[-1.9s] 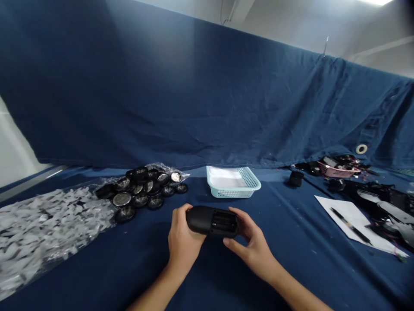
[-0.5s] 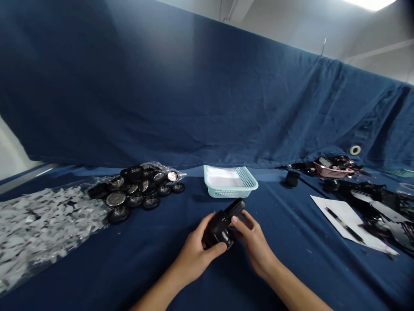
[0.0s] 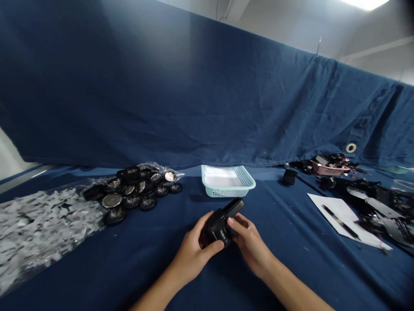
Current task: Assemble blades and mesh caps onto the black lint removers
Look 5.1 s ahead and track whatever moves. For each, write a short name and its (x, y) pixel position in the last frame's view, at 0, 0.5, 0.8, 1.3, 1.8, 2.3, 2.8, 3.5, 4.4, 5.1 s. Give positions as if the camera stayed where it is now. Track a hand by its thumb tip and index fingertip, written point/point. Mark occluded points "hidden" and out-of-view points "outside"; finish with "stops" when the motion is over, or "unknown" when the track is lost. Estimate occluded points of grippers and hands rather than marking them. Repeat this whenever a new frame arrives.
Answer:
left hand: (224, 242)/(216, 213) (223, 243)/(216, 213) (223, 244)/(216, 214) (223, 243)/(216, 214) (223, 243)/(216, 213) (222, 244)/(216, 216) (217, 236)/(212, 216) (192, 211)/(210, 238) (217, 229)/(217, 224) (216, 229)/(215, 221)
right hand: (228, 219)/(224, 215) (242, 205)/(237, 206) (241, 207)/(237, 207) (226, 220)/(222, 218) (225, 223)/(220, 223) (244, 204)/(239, 206) (241, 212)/(239, 205) (230, 233)/(233, 203) (232, 220)/(234, 204) (239, 210)/(236, 201)

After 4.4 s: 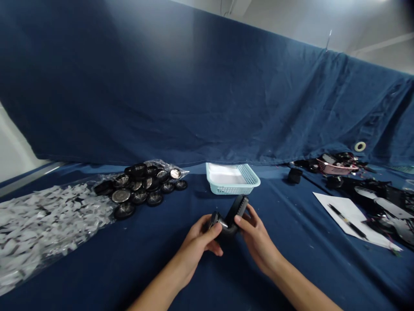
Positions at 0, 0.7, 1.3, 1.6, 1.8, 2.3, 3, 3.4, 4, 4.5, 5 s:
black lint remover: (230, 221) (231, 222) (221, 216) (223, 225) (223, 230) (221, 222) (218, 218) (223, 229) (225, 226) (221, 219) (220, 219)
left hand: (223, 224)/(222, 220) (222, 224)/(220, 216) (211, 218)/(207, 201) (218, 227)/(214, 207) (225, 238)/(221, 213) (217, 223)/(212, 206) (209, 215)/(207, 203) (223, 234)/(220, 212) (221, 229)/(218, 209) (212, 218)/(208, 203) (212, 218)/(207, 201)
right hand: (237, 216)/(239, 201) (244, 206)/(241, 197) (235, 225)/(234, 204) (229, 237)/(227, 216) (222, 247)/(222, 225) (230, 234)/(229, 210) (238, 225)/(236, 203) (229, 244)/(224, 211) (230, 243)/(227, 207) (237, 230)/(235, 203) (238, 229)/(236, 203)

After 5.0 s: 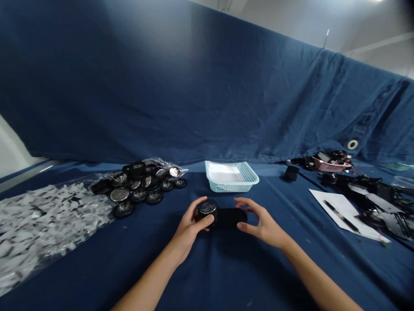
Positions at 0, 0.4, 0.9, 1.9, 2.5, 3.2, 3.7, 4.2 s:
black lint remover: (221, 216) (225, 227) (225, 219) (222, 216) (220, 213) (219, 212) (219, 212) (227, 216)
left hand: (213, 215)/(207, 199) (228, 235)/(223, 211) (219, 218)/(213, 203) (215, 215)/(210, 201) (208, 209)/(206, 199) (209, 210)/(206, 199) (215, 217)/(207, 201) (222, 233)/(220, 209)
right hand: (239, 225)/(236, 201) (230, 241)/(223, 211) (236, 228)/(233, 201) (238, 225)/(234, 203) (245, 212)/(242, 196) (244, 213)/(241, 199) (243, 217)/(240, 199) (246, 209)/(246, 195)

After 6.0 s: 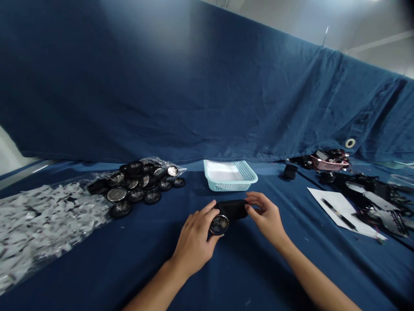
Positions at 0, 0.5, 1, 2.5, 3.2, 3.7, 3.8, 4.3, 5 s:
black lint remover: (227, 213) (229, 212) (228, 211) (227, 215) (223, 216) (222, 215) (221, 214) (219, 215) (213, 219)
left hand: (217, 232)/(220, 212) (213, 230)/(224, 217) (207, 227)/(218, 217) (204, 229)/(216, 215) (205, 230)/(211, 206) (211, 228)/(210, 206) (211, 228)/(209, 206) (212, 227)/(206, 207) (204, 210)/(202, 210)
right hand: (246, 205)/(246, 196) (248, 203)/(249, 194) (246, 206)/(249, 196) (246, 214)/(242, 203) (243, 214)/(240, 204) (244, 218)/(238, 203) (245, 220)/(237, 202) (241, 222)/(233, 203) (238, 216)/(233, 208)

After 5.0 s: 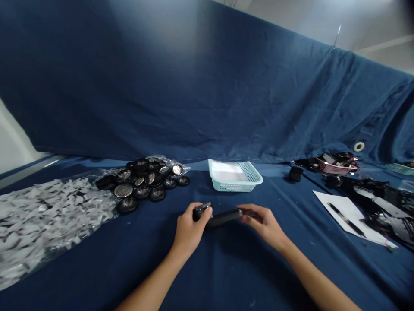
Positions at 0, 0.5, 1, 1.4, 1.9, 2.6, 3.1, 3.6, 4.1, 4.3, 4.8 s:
black lint remover: (218, 218) (218, 216) (224, 214) (232, 211) (233, 212) (231, 214) (220, 212) (230, 215) (229, 216) (231, 216) (231, 220)
left hand: (209, 209)/(207, 209) (211, 210)/(205, 203) (219, 222)/(211, 201) (211, 227)/(224, 216) (212, 227)/(223, 214) (209, 225)/(217, 210) (219, 217)/(208, 194) (225, 229)/(222, 206) (216, 225)/(227, 211) (215, 224)/(230, 212) (215, 226)/(234, 216)
right hand: (243, 216)/(237, 208) (242, 217)/(238, 209) (244, 214)/(241, 204) (248, 205)/(247, 201) (250, 204)/(246, 201) (248, 205)/(245, 206) (244, 215)/(239, 211) (250, 215)/(247, 199) (245, 210)/(237, 209) (247, 213)/(237, 212) (250, 218)/(241, 216)

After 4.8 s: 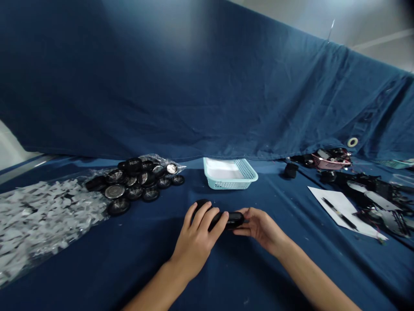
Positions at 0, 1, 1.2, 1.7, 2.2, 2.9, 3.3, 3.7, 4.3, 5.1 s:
black lint remover: (224, 219) (226, 223) (225, 223) (223, 216) (213, 224) (215, 211) (217, 215) (218, 216) (229, 214) (232, 220)
left hand: (208, 226)/(228, 215) (206, 229)/(229, 217) (204, 230)/(228, 217) (209, 227)/(217, 205) (209, 209)/(217, 213) (196, 200)/(205, 204) (209, 211)/(204, 202) (208, 211)/(204, 201) (219, 231)/(216, 209) (221, 236)/(219, 211)
right hand: (244, 216)/(235, 215) (241, 217)/(237, 218) (240, 217)/(240, 217) (240, 209)/(235, 213) (237, 210)/(232, 198) (232, 213)/(229, 210) (237, 208)/(231, 212) (231, 218)/(231, 205) (232, 227)/(236, 192) (226, 244)/(228, 213)

